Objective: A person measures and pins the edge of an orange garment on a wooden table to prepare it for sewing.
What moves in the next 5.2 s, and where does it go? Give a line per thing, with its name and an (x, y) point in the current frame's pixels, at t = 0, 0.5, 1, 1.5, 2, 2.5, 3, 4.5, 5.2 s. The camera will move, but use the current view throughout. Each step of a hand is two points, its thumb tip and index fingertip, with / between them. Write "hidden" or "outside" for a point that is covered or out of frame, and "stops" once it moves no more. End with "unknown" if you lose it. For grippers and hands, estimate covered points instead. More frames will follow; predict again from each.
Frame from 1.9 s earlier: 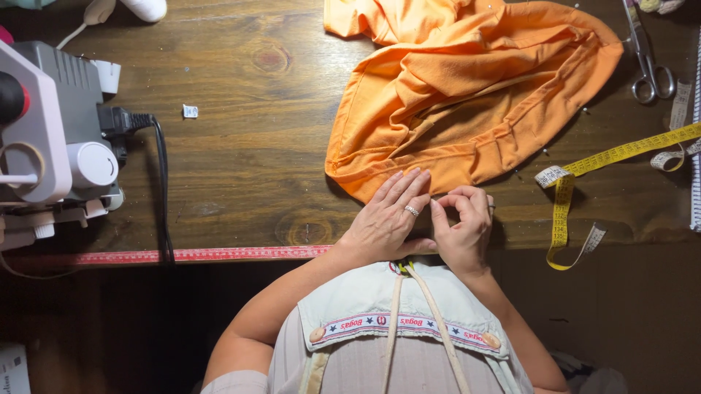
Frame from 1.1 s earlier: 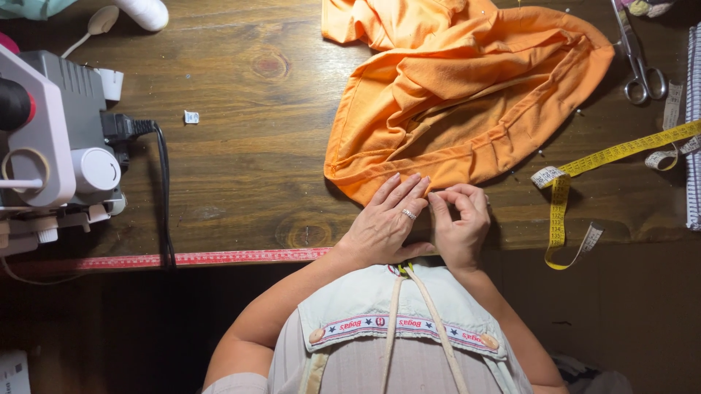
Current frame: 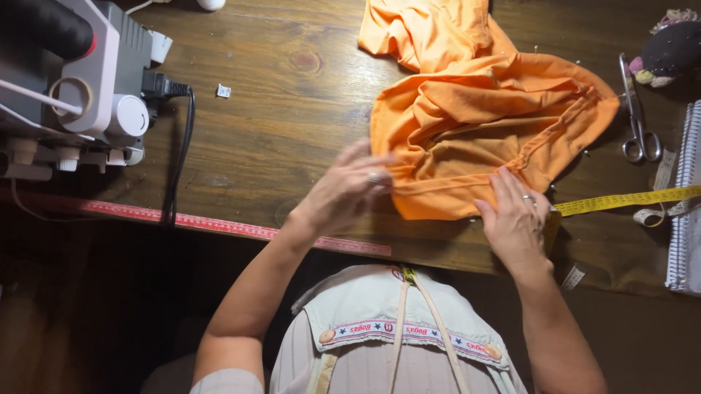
orange garment: (482, 115) (487, 115) (465, 105) (441, 109) (465, 94) (464, 101) (462, 98) (456, 101) (452, 91)
left hand: (387, 188)/(388, 191) (396, 195)/(415, 166) (386, 184)/(342, 187) (424, 149)/(410, 140) (363, 195)/(352, 153) (380, 183)/(382, 171) (372, 157)/(366, 150) (443, 158)/(441, 137) (442, 152)/(440, 150)
right hand: (476, 201)/(492, 174) (519, 198)/(537, 167) (497, 192)/(514, 159) (480, 200)/(495, 161) (488, 177)/(485, 141) (458, 178)/(455, 162) (454, 166)/(466, 152) (470, 164)/(475, 158) (467, 160)/(474, 159)

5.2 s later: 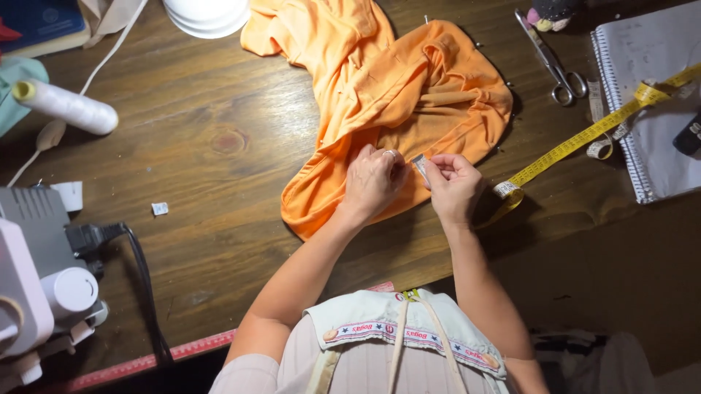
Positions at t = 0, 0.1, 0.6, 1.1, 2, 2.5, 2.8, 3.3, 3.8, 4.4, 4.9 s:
orange garment: (383, 109) (383, 110) (386, 113) (393, 115) (391, 111) (389, 109) (385, 97) (380, 94) (382, 95) (387, 106) (386, 109)
yellow measuring tape: (553, 156) (553, 156) (553, 154) (544, 159) (551, 159) (601, 129) (565, 148) stops
sewing pin: hidden hidden hidden hidden hidden hidden hidden outside outside (510, 82) (435, 192)
left hand: (400, 169)/(398, 169) (399, 168)/(397, 168) (410, 177)/(418, 161) (427, 196)/(419, 160) (427, 196)/(430, 155) (433, 195)/(424, 193) (438, 185)/(431, 191) (438, 188)/(433, 191) (437, 186)/(430, 190) (435, 187)/(428, 189) (436, 211)/(427, 199)
right hand: (425, 164)/(431, 160) (425, 164)/(431, 160) (439, 181)/(446, 175) (446, 199)/(449, 193) (446, 199)/(450, 194) (530, 171)/(543, 160) (579, 16)/outside outside outside (536, 103)/(534, 112) (446, 193)/(458, 199)

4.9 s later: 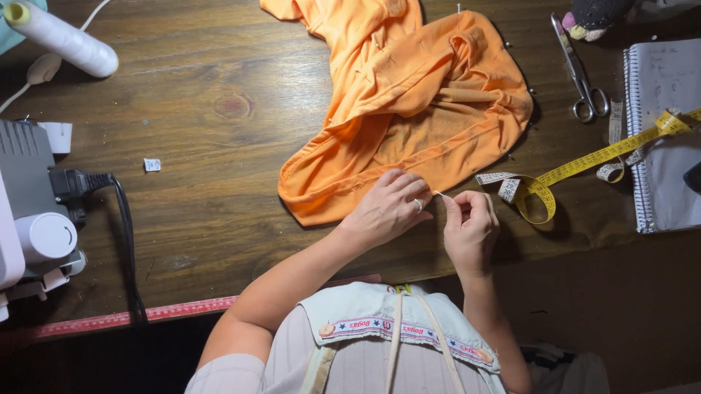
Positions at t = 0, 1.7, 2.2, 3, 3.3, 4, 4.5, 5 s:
orange garment: (400, 98) (403, 97) (414, 91) (386, 96) (377, 102) (390, 109) (384, 116) (382, 107)
yellow measuring tape: (570, 170) (570, 170) (570, 170) (570, 170) (570, 170) (598, 191) (570, 182) (555, 234)
sewing pin: (440, 194) (457, 181) stops
left hand: (434, 212)/(426, 199) (442, 238)/(448, 184) (482, 224)/(474, 159) (380, 148)/(384, 101) (383, 178)/(376, 154) (369, 192)/(370, 188) (372, 214)/(370, 211) (375, 209)/(374, 211)
right hand: (447, 195)/(458, 203) (545, 306)/(540, 293) unknown

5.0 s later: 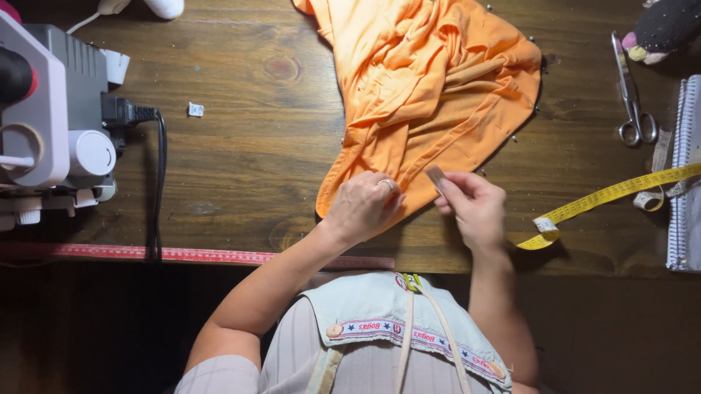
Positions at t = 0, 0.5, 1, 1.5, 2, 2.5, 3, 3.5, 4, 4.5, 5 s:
left hand: (395, 194)/(394, 196) (408, 172)/(407, 158) (416, 161)/(408, 161) (415, 160)/(406, 158) (418, 159)/(408, 162) (416, 159)/(410, 158) (421, 162)/(420, 139) (416, 169)/(422, 159) (427, 205)/(432, 196) (428, 210)/(436, 195) (426, 211)/(439, 191)
right hand: (441, 184)/(443, 176) (429, 174)/(436, 170) (428, 173)/(436, 170) (448, 197)/(449, 194) (447, 203)/(449, 194) (446, 202)/(448, 194) (442, 203)/(446, 194) (445, 205)/(449, 197) (488, 214)/(482, 204) (451, 196)/(443, 186) (446, 161)/(436, 148)

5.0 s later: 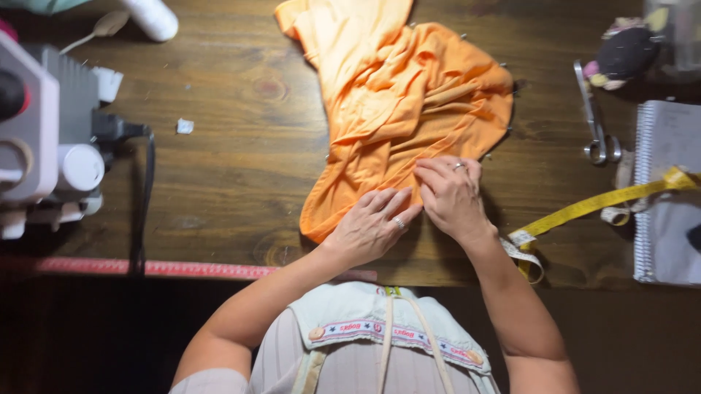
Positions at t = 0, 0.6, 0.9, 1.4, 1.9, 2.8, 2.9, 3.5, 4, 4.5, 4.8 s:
yellow measuring tape: (575, 209) (575, 209) (575, 209) (575, 209) (575, 209) (575, 209) (575, 209) (575, 209) (575, 209) (565, 213) (556, 218)
black pincushion: (624, 55) (637, 52) (628, 55) (587, 75) stops
sewing pin: hidden hidden hidden (626, 68) (618, 78) (432, 206) (431, 208) (423, 208) (419, 207) (423, 214) (423, 214)
left hand: (408, 227)/(419, 207) (414, 237)/(424, 208) (414, 236)/(426, 207) (414, 234)/(425, 206) (417, 235)/(426, 207) (413, 240)/(425, 206) (413, 241)/(425, 206) (415, 240)/(417, 194) (414, 241)/(413, 200) (413, 242)/(412, 200) (353, 219)/(343, 199)
right hand: (427, 178)/(417, 166) (596, 74)/(668, 43) (628, 53)/(658, 39) (634, 71)/(633, 62) (627, 76)/(625, 76) (447, 209)/(448, 210) (445, 210)/(446, 212) (434, 215)/(437, 216) (428, 208)/(430, 211) (467, 237)/(485, 226) (468, 240)/(477, 239)

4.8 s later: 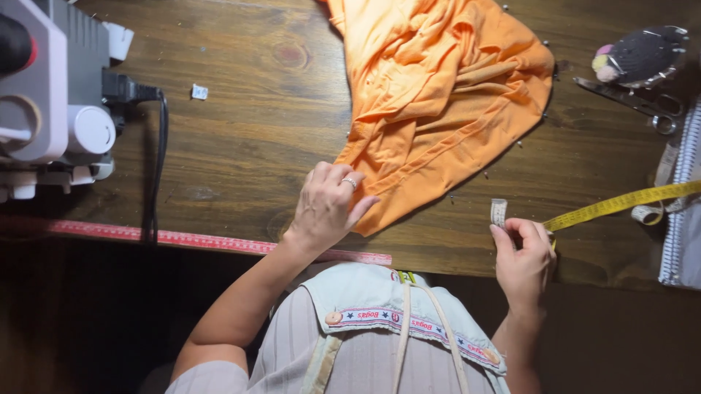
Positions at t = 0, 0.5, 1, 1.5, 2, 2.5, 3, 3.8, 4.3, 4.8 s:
orange garment: (433, 96) (438, 104) (429, 106) stops
yellow measuring tape: (592, 211) (595, 211) (591, 213) (586, 213) (569, 210) (569, 211) (567, 211) (564, 211) stops
left hand: (376, 200)/(367, 179) (389, 160)/(384, 165) (335, 157)/(329, 164) (389, 204)/(379, 181) (396, 184)/(385, 185) (404, 179)/(399, 175) (408, 180)/(402, 178) (413, 181)/(407, 176) (409, 174)/(400, 168) (400, 164)/(391, 162)
right hand: (493, 228)/(503, 228) (469, 154)/(473, 152) (461, 155)/(468, 157) (467, 154)/(474, 156) (421, 201)/(426, 191) (422, 195)/(422, 190) (420, 195)/(421, 190) (431, 212)/(432, 210) (425, 204)/(425, 201) (423, 200)/(423, 198)

